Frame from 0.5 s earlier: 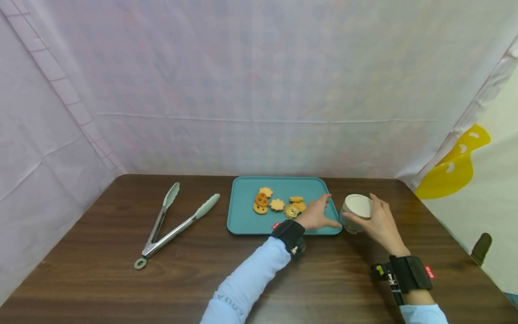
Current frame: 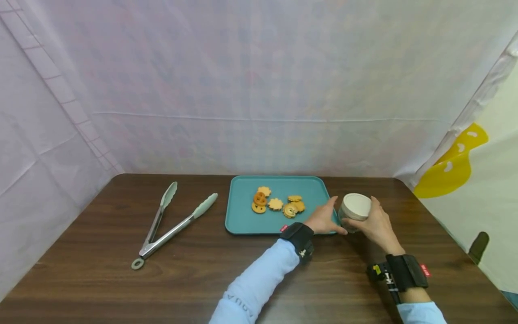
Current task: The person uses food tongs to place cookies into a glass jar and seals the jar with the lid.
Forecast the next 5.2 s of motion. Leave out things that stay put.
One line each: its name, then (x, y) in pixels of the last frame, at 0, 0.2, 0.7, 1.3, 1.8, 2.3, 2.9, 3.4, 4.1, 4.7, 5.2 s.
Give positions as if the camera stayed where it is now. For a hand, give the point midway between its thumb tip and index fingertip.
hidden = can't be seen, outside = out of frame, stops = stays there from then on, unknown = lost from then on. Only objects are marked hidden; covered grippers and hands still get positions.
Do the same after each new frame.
clear glass jar: (353, 219) (353, 219) (354, 220) (344, 216) (322, 220) (304, 230) (282, 243) (273, 250) stops
white jar lid: (357, 205) (357, 206) (358, 207) (346, 202) (326, 207) (306, 219) (283, 232) (274, 240) stops
left hand: (339, 212) (342, 214) (345, 215) (341, 209) (323, 213) (305, 224) (282, 236) (273, 243) (271, 242) (272, 246) (273, 249)
right hand: (355, 207) (355, 207) (356, 208) (345, 203) (323, 207) (303, 218) (279, 233) (269, 242) (270, 239) (267, 240) (267, 243)

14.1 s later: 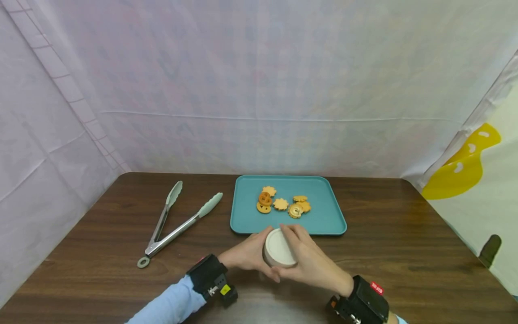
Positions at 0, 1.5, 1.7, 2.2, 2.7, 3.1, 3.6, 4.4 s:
white jar lid: (283, 246) (283, 245) (284, 245) (284, 245) (283, 244) (283, 245) (285, 243) (321, 241)
right hand: (274, 246) (275, 245) (275, 245) (276, 245) (275, 242) (277, 244) (277, 243) (311, 239)

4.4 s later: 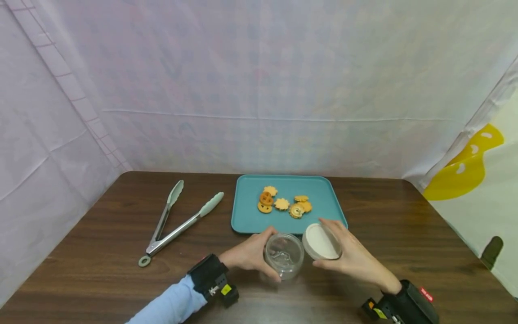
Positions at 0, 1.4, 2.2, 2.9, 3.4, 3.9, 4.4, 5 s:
white jar lid: (322, 241) (355, 255) stops
left hand: (279, 257) (279, 258) (281, 258) (282, 258) (279, 255) (200, 213) (176, 221) (181, 223)
right hand: (312, 239) (344, 256) (295, 243) (285, 254) stops

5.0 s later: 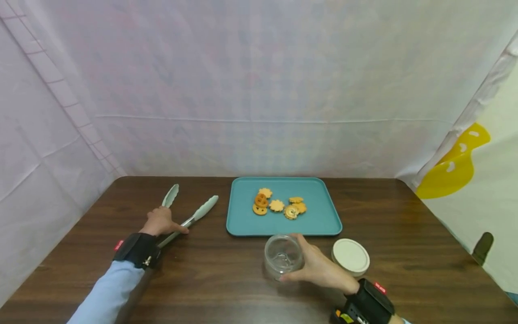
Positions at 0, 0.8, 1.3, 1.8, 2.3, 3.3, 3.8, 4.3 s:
steel tongs with pale green tips: (168, 229) (185, 211) (219, 214) (227, 213) (227, 214) (219, 215) (217, 214) (224, 216)
left hand: (176, 227) (194, 207) (225, 214) (230, 213) (231, 213) (225, 215) (222, 215) (227, 218)

